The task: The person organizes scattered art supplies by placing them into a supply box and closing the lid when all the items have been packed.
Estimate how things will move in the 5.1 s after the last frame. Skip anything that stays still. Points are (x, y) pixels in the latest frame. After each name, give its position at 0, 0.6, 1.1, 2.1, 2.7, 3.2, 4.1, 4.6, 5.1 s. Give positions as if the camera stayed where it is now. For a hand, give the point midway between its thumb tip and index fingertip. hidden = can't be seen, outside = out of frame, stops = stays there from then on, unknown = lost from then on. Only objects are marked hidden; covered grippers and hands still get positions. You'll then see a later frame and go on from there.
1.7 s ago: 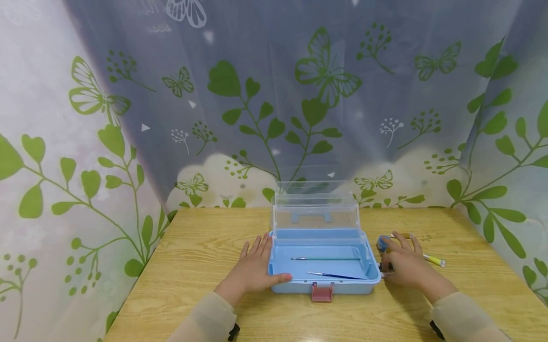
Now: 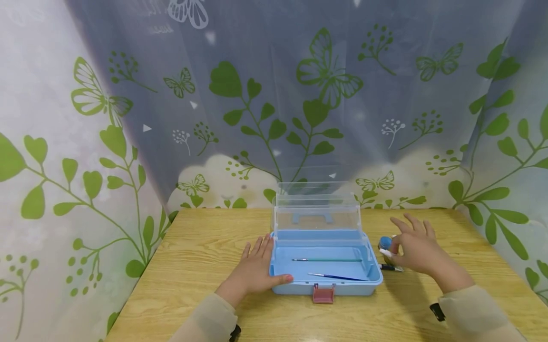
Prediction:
white paint tube: (388, 254) (385, 239) (373, 227) (343, 230) (340, 233) (343, 237) stops
right hand: (386, 254) (385, 241) (372, 229) (344, 231) (341, 234) (342, 234) (355, 235) (367, 242) (373, 249)

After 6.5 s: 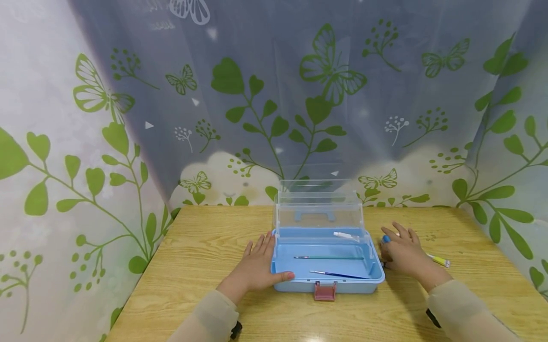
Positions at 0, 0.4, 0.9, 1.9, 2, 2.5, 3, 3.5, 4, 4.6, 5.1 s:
black paint tube: hidden hidden hidden (388, 247) (389, 245) (387, 237) (380, 230) (367, 223) (348, 220) (333, 220) (323, 226)
right hand: (381, 261) (380, 261) (380, 262) (383, 249) (383, 247) (380, 239) (374, 231) (361, 225) (345, 221) (330, 221) (321, 227)

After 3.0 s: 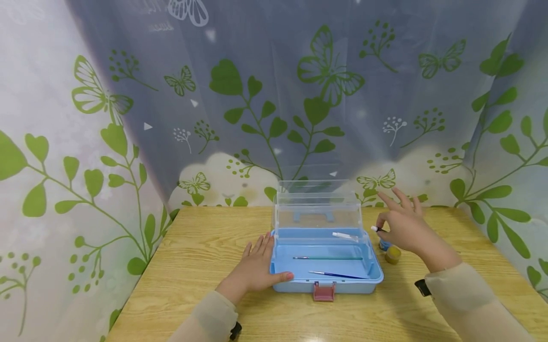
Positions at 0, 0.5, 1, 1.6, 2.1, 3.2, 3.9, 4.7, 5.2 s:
black paint tube: (378, 230) (365, 223) (347, 220) (331, 220) (322, 226) (314, 230) stops
right hand: (373, 231) (360, 225) (343, 222) (328, 222) (320, 227) (314, 231) (313, 229) (325, 232) (338, 235)

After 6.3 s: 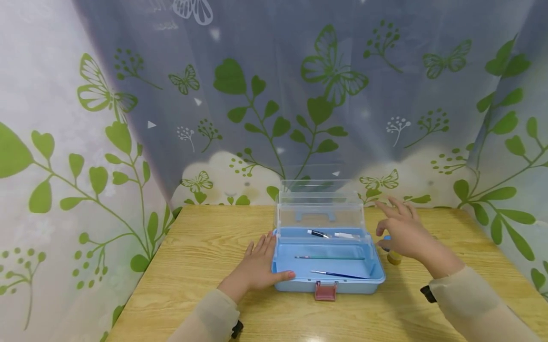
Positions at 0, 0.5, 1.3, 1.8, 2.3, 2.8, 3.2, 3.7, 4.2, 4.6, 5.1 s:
right hand: (372, 240) (385, 240) (396, 236) (396, 233) (395, 231) (396, 238) (397, 239) (400, 241) (398, 243) (400, 241) (405, 235)

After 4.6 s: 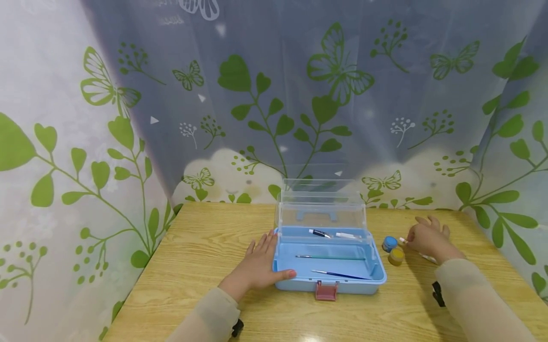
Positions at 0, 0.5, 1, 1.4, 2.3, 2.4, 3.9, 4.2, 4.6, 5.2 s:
ochre paint tube: (406, 241) (412, 234) (411, 229) (406, 224) (391, 217) (388, 216) (318, 213) (308, 218) (300, 224) (296, 228)
right hand: (401, 242) (406, 236) (404, 231) (399, 227) (385, 220) (382, 219) (316, 215) (307, 220) (299, 224) (297, 231)

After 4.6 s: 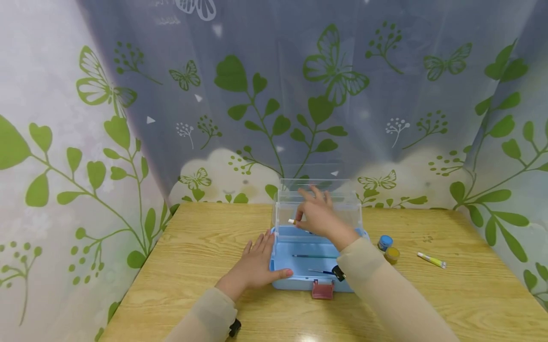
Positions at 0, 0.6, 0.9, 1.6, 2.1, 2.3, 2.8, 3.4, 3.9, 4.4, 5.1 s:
right hand: (296, 224) (294, 230) (294, 231) (299, 229) (307, 228) (311, 227) (322, 230) (342, 230) (357, 235) (372, 240) (393, 250)

